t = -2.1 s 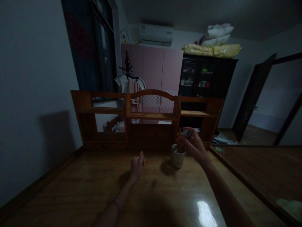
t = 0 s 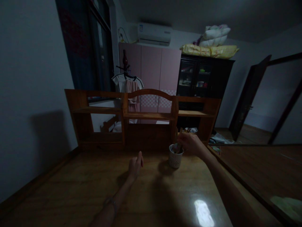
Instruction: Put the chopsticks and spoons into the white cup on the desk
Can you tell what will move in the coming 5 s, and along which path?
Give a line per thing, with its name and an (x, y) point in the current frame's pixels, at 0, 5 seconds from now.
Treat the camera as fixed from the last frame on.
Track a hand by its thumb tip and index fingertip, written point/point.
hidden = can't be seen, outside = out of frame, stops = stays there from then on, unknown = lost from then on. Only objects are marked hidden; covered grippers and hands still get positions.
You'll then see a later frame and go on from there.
right hand: (179, 141)/(179, 142) (199, 146)/(187, 144)

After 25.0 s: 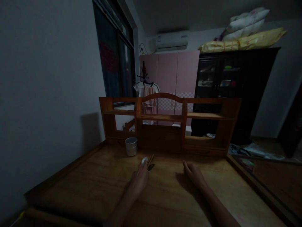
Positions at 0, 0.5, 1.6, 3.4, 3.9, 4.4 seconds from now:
white cup: (131, 147) (131, 147) (131, 147) (154, 139) (175, 154) hidden
left hand: (148, 172)/(146, 160) (150, 172)/(150, 164) (142, 172)/(142, 170) (159, 144)/(152, 137) (184, 164)/(176, 151) unknown

